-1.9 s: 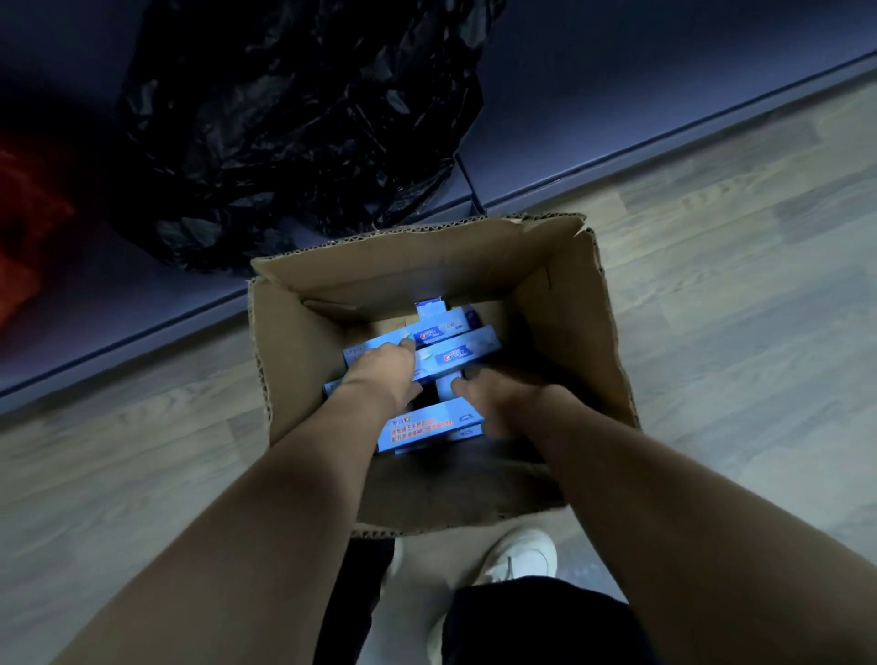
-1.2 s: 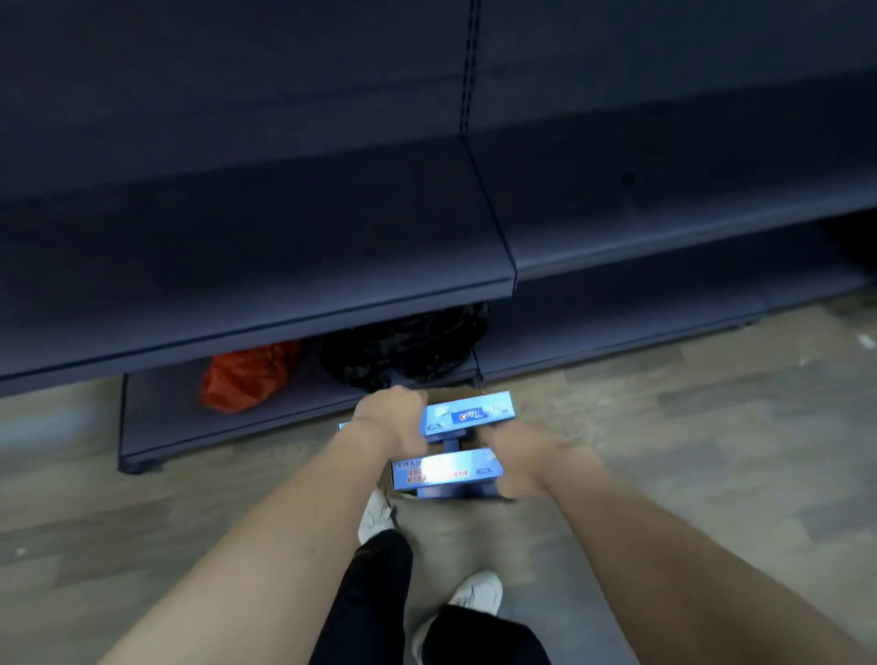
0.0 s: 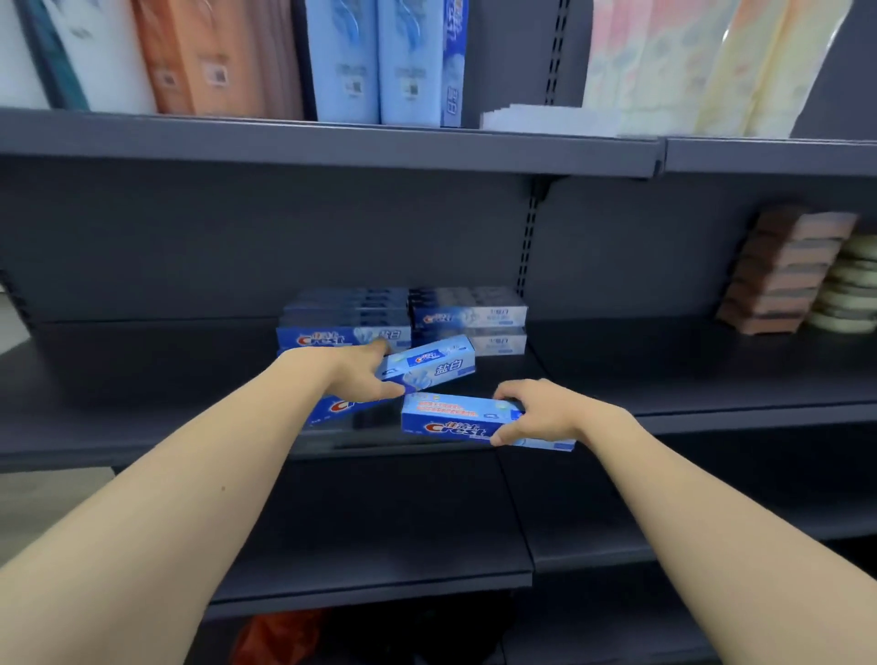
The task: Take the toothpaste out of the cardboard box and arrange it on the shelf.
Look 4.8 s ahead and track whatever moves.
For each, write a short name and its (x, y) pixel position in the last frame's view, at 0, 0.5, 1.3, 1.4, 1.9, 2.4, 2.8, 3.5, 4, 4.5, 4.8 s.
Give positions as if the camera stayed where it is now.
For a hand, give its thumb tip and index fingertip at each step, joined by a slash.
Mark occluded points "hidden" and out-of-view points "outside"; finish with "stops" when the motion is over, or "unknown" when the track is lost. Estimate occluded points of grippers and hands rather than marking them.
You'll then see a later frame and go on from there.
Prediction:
blue Crest toothpaste box: (389, 380) (354, 365) (356, 371) (355, 369) (341, 377) (354, 374) stops
blue Crest toothpaste box: (486, 421) (479, 394) (473, 390) (459, 385) (381, 381) (353, 348) (352, 351) (355, 352) (347, 349) stops
left hand: (406, 386)/(387, 346) (357, 369)/(351, 355) (371, 359)/(371, 346) (377, 349)/(376, 337) (359, 382)/(360, 351) (341, 353)/(344, 331) (341, 347)/(345, 327) (320, 370)/(324, 317) (299, 389)/(308, 337) (302, 369)/(311, 321) (368, 418)/(375, 371)
right hand: (491, 440)/(495, 416) (485, 403)/(483, 385) (474, 391)/(472, 370) (461, 386)/(460, 364) (373, 388)/(377, 368) (354, 356)/(357, 335) (356, 349)/(355, 328) (410, 378)/(427, 345) (399, 366)/(417, 351) (403, 368)/(425, 349) (434, 396)/(455, 370)

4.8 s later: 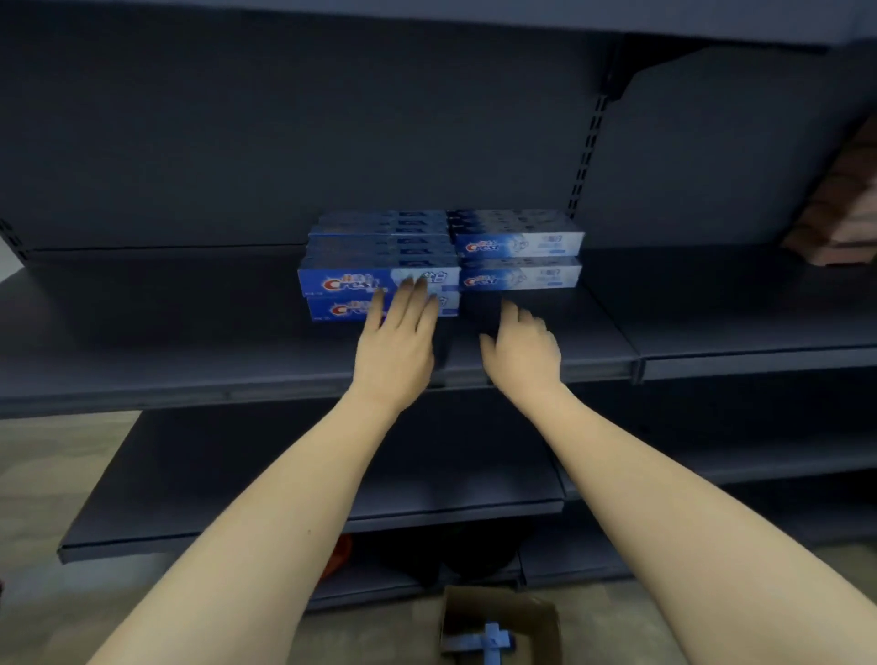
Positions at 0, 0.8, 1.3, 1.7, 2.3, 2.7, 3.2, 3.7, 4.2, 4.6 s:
blue Crest toothpaste box: (478, 640) (478, 640) (478, 640) (486, 639) (485, 643) (493, 648) (523, 607) (459, 521) (433, 377) (388, 324)
blue Crest toothpaste box: (492, 655) (492, 655) (492, 655) outside outside (520, 657) (584, 633) (597, 543) (571, 374) (525, 309)
left hand: (414, 357)/(421, 305) (491, 653)/(502, 608) (492, 651)/(494, 620) (477, 649)/(473, 624) (476, 650)/(479, 635) outside/(488, 649) (520, 628)/(506, 600) (481, 534)/(462, 494) (443, 397)/(425, 364) (403, 337)/(386, 317)
right hand: (487, 333)/(508, 304) outside/(579, 642) outside outside/(510, 663) (492, 655)/(496, 651) (509, 657)/(522, 643) (562, 622)/(579, 614) (573, 535)/(584, 506) (549, 378)/(559, 346) (501, 322)/(502, 275)

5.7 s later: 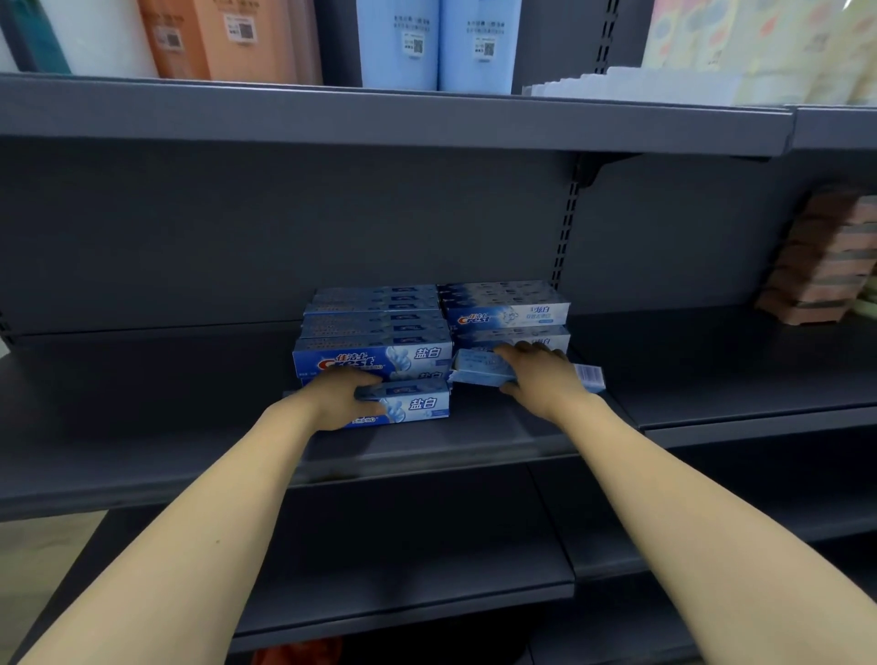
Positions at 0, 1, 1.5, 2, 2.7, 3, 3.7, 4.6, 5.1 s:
blue Crest toothpaste box: (367, 406) (362, 407) (362, 406) (360, 406) (348, 409) stops
blue Crest toothpaste box: (528, 372) (532, 386) (521, 388) (525, 390) (531, 405) (525, 406) (522, 406) (537, 409) (530, 396)
left hand: (384, 405)/(383, 380) (381, 406)/(379, 376) (382, 404)/(379, 383) (383, 406)/(377, 385) (470, 406)/(461, 361) (476, 406)/(472, 384) (483, 410)/(471, 382) (487, 409)/(478, 375) (473, 398)/(470, 365)
right hand: (500, 378)/(492, 338) (513, 397)/(495, 362) (496, 402)/(475, 366) (480, 407)/(480, 375) (535, 420)/(526, 361) (558, 414)/(554, 383) (558, 423)/(560, 380) (580, 427)/(579, 377) (577, 407)/(577, 376)

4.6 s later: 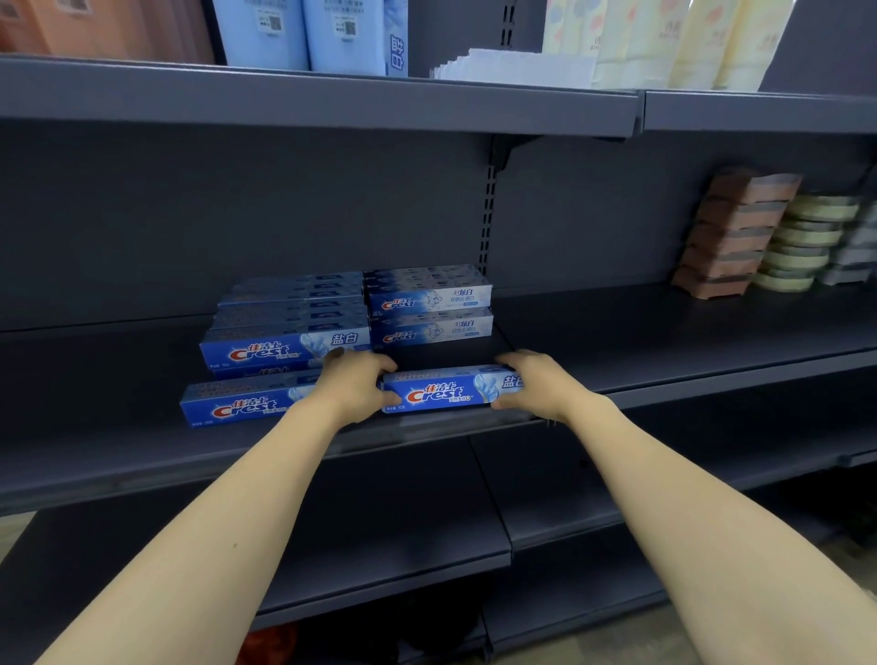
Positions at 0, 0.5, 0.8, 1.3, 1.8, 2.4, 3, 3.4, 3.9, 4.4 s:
blue Crest toothpaste box: (269, 399) (269, 399) (269, 399) (269, 399) (269, 399) (288, 400) (302, 389) (296, 388) stops
blue Crest toothpaste box: (454, 388) (444, 376) (391, 351) (279, 356) (250, 368) (272, 368) (291, 357) stops
left hand: (401, 390)/(395, 357) (384, 380)/(384, 348) (316, 362)/(320, 333) (191, 361)/(203, 336) (175, 376)/(178, 348) (195, 392)/(202, 348) (214, 376)/(220, 336) (216, 382)/(211, 336) (296, 424)/(298, 386) (442, 661)/(449, 628)
right hand: (491, 402)/(494, 355) (487, 383)/(489, 354) (431, 348)/(434, 312) (325, 351)/(335, 317) (293, 368)/(304, 332) (334, 383)/(342, 333) (354, 369)/(362, 319) (352, 368)/(358, 317) (382, 415)/(396, 372) outside/(498, 641)

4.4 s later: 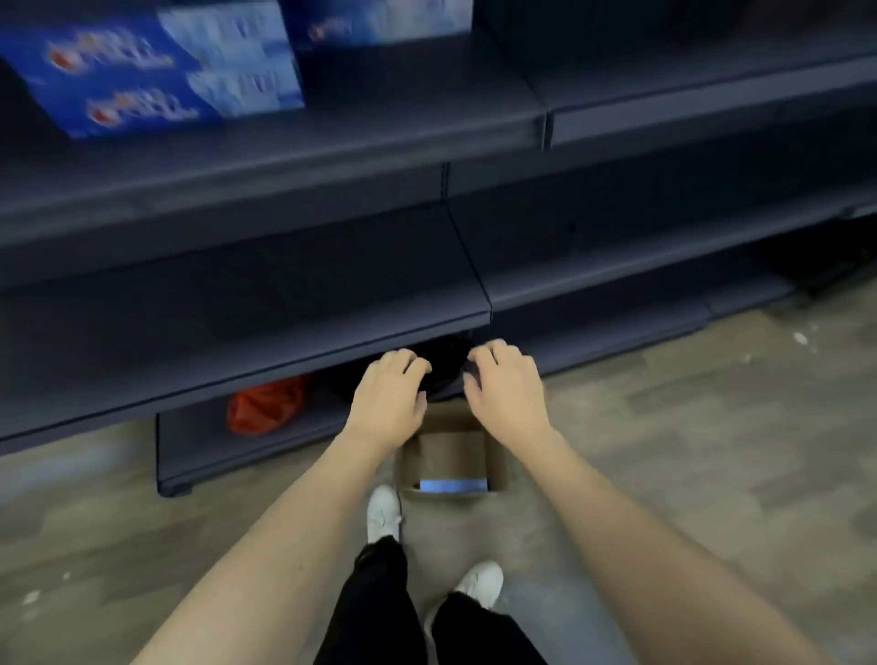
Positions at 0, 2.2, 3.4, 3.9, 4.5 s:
blue Crest toothpaste box: (454, 485) (447, 470) (382, 380) (418, 304) (382, 78)
left hand: (419, 393)/(426, 368) (425, 452)/(419, 454) (354, 385)/(339, 338) (367, 310)/(352, 255) (377, 115)/(342, 37)
right hand: (468, 396)/(473, 376) (466, 459)/(469, 463) (444, 402)/(443, 359) (464, 336)/(467, 266) (447, 112)/(432, 58)

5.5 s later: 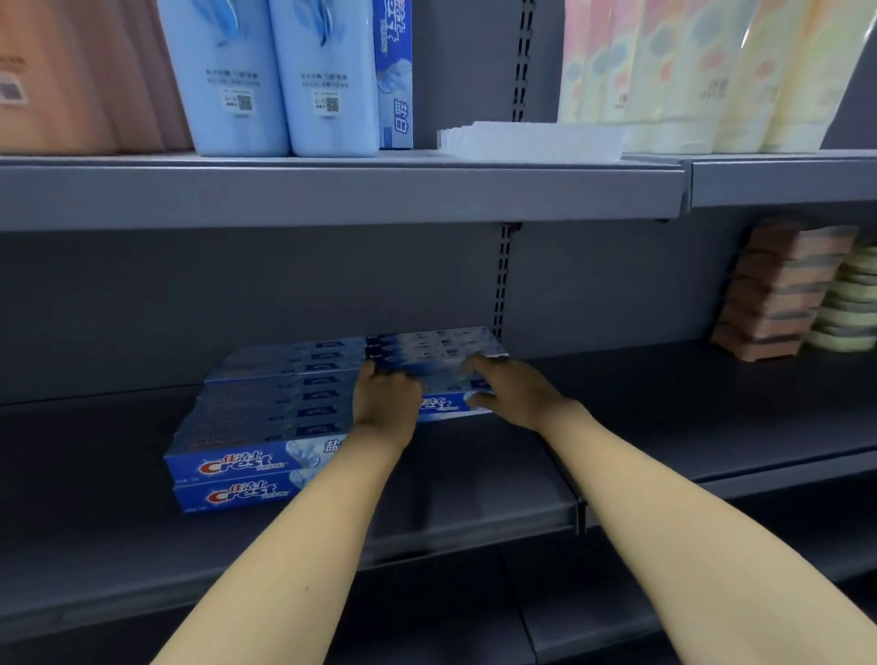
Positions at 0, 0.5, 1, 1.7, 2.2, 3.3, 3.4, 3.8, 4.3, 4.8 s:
blue Crest toothpaste box: (441, 394) (435, 383) (457, 388) (458, 457) (450, 510) (228, 520) (227, 519) (237, 516) (265, 511) (269, 509)
left hand: (389, 395)/(400, 394) (381, 381)/(389, 381) (423, 392)/(415, 364) (427, 458)/(416, 425) (407, 512)/(396, 470) (189, 527)/(186, 459) (195, 521)/(182, 432) (206, 524)/(173, 433) (231, 516)/(201, 426) (239, 516)/(222, 425)
right hand: (467, 396)/(463, 368) (457, 383)/(453, 359) (480, 387)/(471, 370) (476, 456)/(465, 428) (468, 514)/(452, 482) (259, 509)/(265, 465) (261, 507)/(266, 445) (270, 508)/(267, 431) (300, 499)/(296, 423) (299, 496)/(295, 423)

